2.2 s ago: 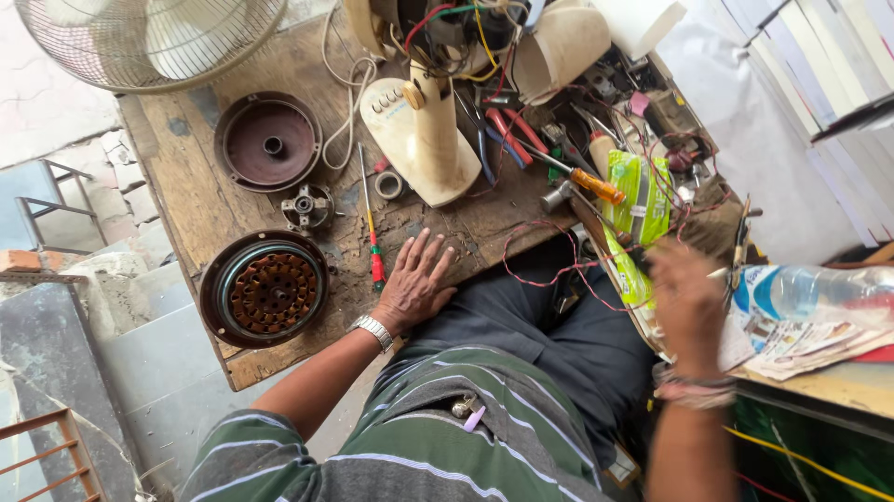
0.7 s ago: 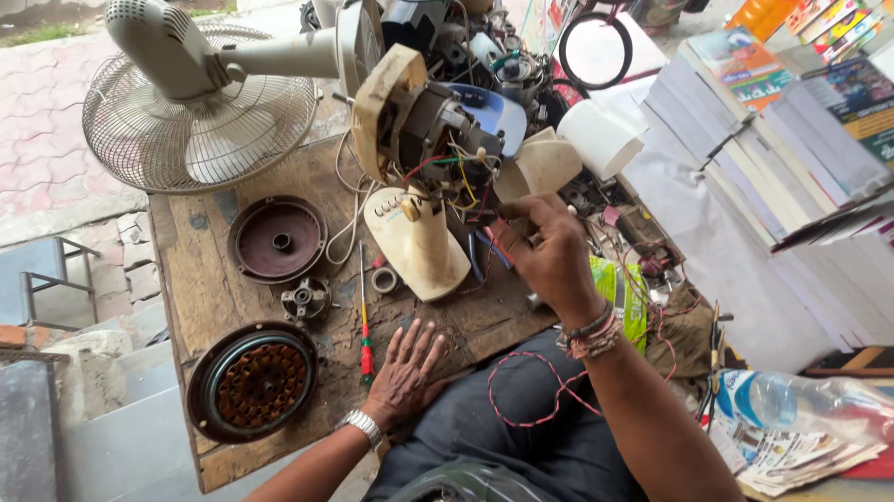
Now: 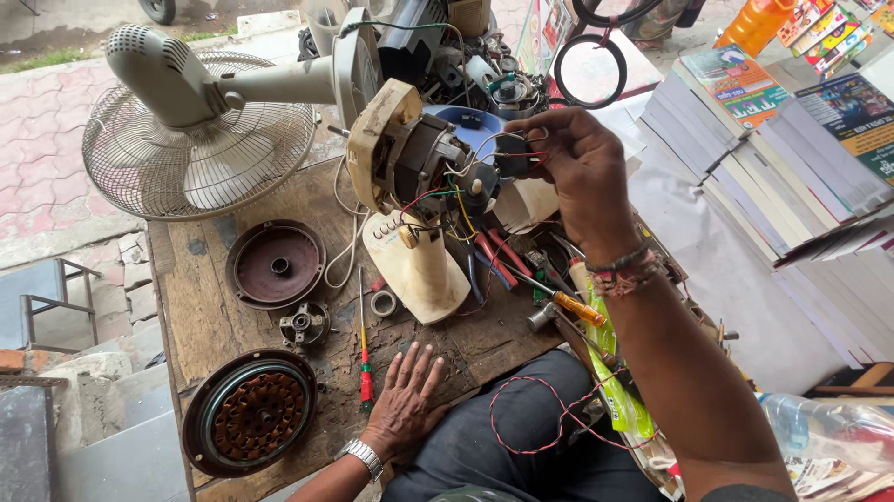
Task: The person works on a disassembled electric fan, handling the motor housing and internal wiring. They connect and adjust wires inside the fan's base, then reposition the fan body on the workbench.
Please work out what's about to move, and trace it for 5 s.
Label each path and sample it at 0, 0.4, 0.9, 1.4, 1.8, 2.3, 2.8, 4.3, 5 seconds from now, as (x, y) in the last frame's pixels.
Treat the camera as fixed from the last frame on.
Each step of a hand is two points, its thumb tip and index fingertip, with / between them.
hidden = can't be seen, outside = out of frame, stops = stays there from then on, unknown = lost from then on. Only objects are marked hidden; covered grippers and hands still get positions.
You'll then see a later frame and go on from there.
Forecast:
small black capacitor: (511, 153) (512, 163) (525, 140) (506, 153) (496, 154) (519, 152) (542, 148) (496, 141) (490, 148)
right hand: (533, 128)/(529, 119) (532, 145)/(513, 135) (558, 151)/(543, 125) (522, 174)/(513, 136) (513, 170)/(504, 131) (532, 162)/(524, 125) (564, 132)/(541, 127) (523, 120)/(528, 141) (513, 137)/(518, 165)

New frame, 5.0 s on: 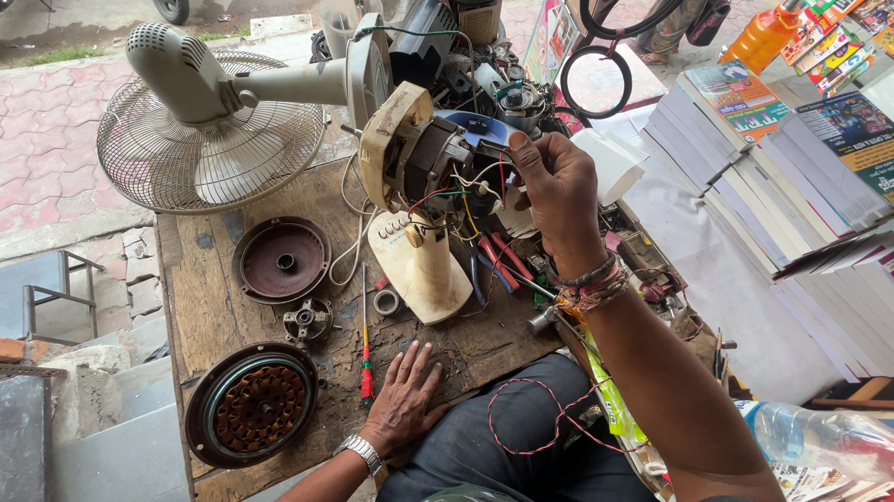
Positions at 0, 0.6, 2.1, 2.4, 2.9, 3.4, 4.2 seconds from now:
cream table fan body with exposed motor: (426, 218) (426, 218) (426, 218) (426, 218) (424, 220) (385, 246) (404, 253)
small black capacitor: (494, 149) (275, 258) stops
small roll of tape: (386, 301) (386, 301) (488, 360) (475, 365) stops
left hand: (449, 409)/(438, 363) (449, 410)/(438, 367) (481, 365)/(486, 347) (443, 249)/(344, 210) (389, 134)/(376, 108) (239, 167)/(261, 148) (343, 137)/(335, 150)
right hand: (518, 139)/(521, 166) (572, 209)/(576, 195) (494, 357)/(493, 349) (495, 353)/(496, 341) (424, 272)/(428, 231) (396, 303)/(412, 250) (416, 294)/(419, 236)

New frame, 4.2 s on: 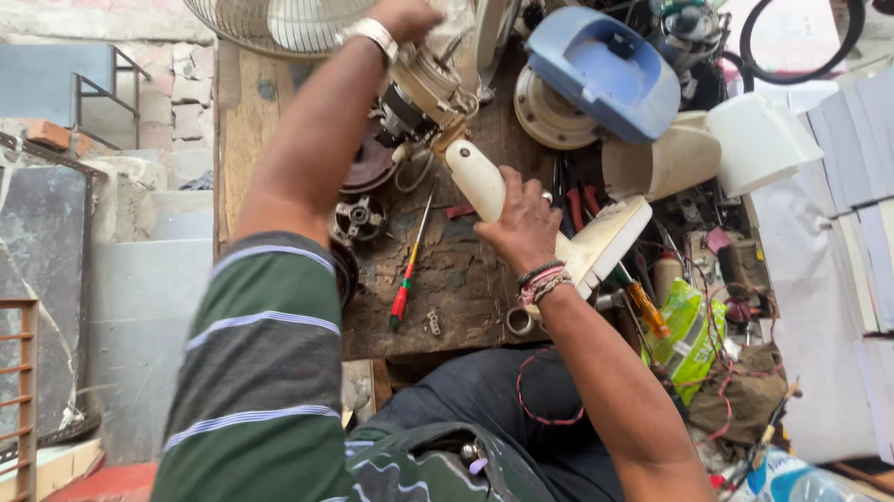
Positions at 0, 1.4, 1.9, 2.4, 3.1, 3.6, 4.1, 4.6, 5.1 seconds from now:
cream table fan body with exposed motor: (479, 179) (504, 206) (498, 203) (469, 184) stops
twisted red and black wire: (548, 420) (548, 420) (593, 417) (590, 400) (585, 398) (588, 400) (592, 397) (582, 386) (589, 404)
left hand: (457, 11)/(439, 27) (531, 315)/(509, 246) (533, 302)/(523, 252) (482, 276)/(483, 239) (472, 299)/(462, 273) (459, 294)/(457, 285) (485, 296)/(471, 256) (481, 282)/(480, 257) (478, 290)/(477, 251)
right hand: (481, 230)/(506, 167) (558, 295)/(574, 272) (559, 333)/(576, 317) (535, 320)/(552, 298) (497, 334)/(505, 321) (519, 322)/(521, 311) (512, 284)/(507, 259) (543, 283)/(536, 271) (517, 318)/(519, 309)

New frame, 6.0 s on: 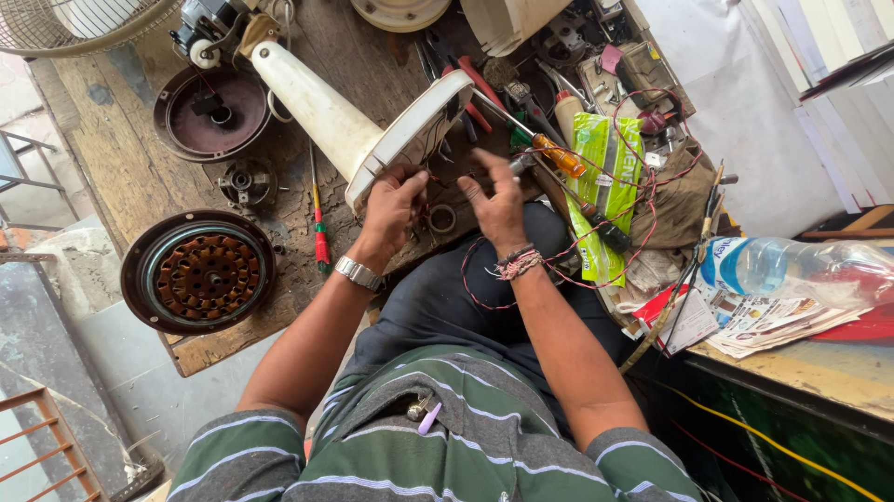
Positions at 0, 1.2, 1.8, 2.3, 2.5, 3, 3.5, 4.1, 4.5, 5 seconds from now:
twisted red and black wire: (545, 265) (543, 263) (545, 262) (549, 254) (549, 252) (550, 253) (503, 298) (500, 301) (550, 252) (551, 252)
left hand: (423, 175)/(428, 174) (436, 184)/(440, 184) (439, 182)/(442, 180) (441, 192)/(439, 188) (443, 192)/(440, 195) (439, 187)/(437, 194) (444, 193)/(438, 196) (434, 186)/(437, 191) stops
right hand: (460, 181)/(471, 162) (453, 189)/(458, 183) (453, 187)/(456, 176) (433, 175)/(437, 176) (436, 166)/(440, 169) (440, 143)/(446, 142) (430, 164)/(435, 156) (449, 145)/(448, 135) (449, 182)/(444, 175) (442, 179)/(432, 159)

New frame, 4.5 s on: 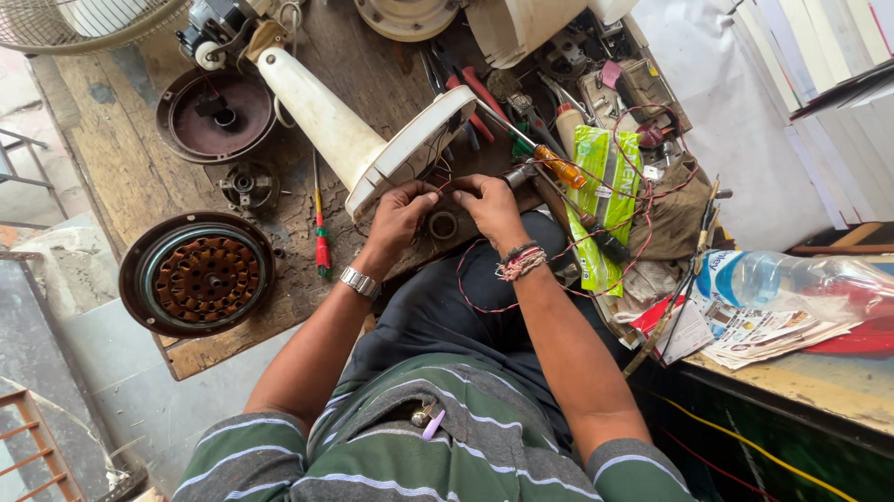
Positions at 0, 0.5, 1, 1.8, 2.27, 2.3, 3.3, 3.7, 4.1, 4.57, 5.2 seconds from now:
right hand: (451, 190)/(445, 183) (445, 187)/(435, 167) (442, 194)/(442, 188) (457, 202)/(453, 210) (460, 203)/(459, 203) (460, 202)/(459, 202) (456, 196)/(455, 199) (459, 191)/(452, 200) (447, 168)/(453, 172) (472, 154)/(479, 143) (456, 182)/(453, 182)

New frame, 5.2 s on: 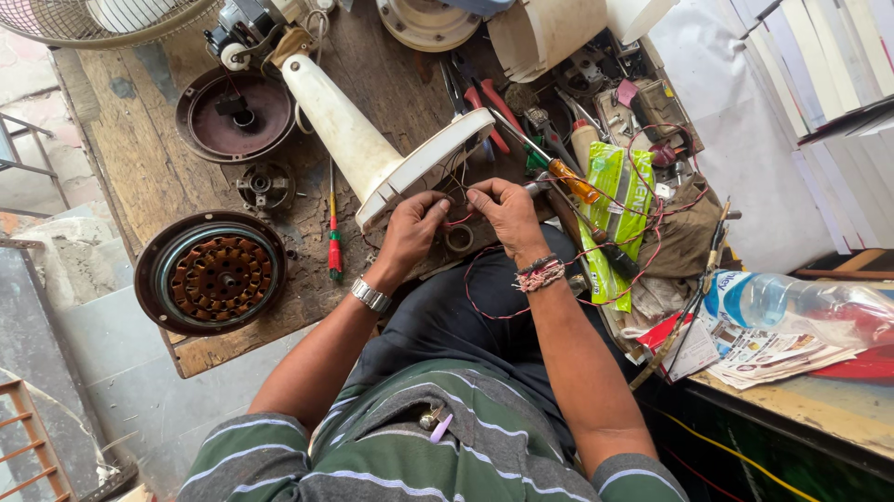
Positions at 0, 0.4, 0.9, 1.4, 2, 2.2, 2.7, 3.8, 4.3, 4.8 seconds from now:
twisted red and black wire: (567, 265) (566, 266) (505, 317) (534, 278) (528, 304) (520, 312) (528, 306) (498, 290) (493, 289) (489, 287)
left hand: (448, 202)/(454, 205) (450, 206)/(456, 206) (455, 212)/(457, 216) (443, 224)/(448, 224) (438, 225)/(446, 228) (442, 225)/(450, 227) (441, 227)/(450, 229) (466, 320)/(477, 291) (423, 248)/(418, 209) (432, 219)/(430, 209)
right hand: (470, 192)/(467, 192) (476, 190)/(477, 185) (515, 154)/(513, 153) (488, 179)/(495, 186) (481, 178)/(475, 210) (466, 183)/(467, 207) (472, 204)/(465, 198) (429, 234)/(429, 234) (464, 220)/(461, 217) (465, 220)/(451, 195)

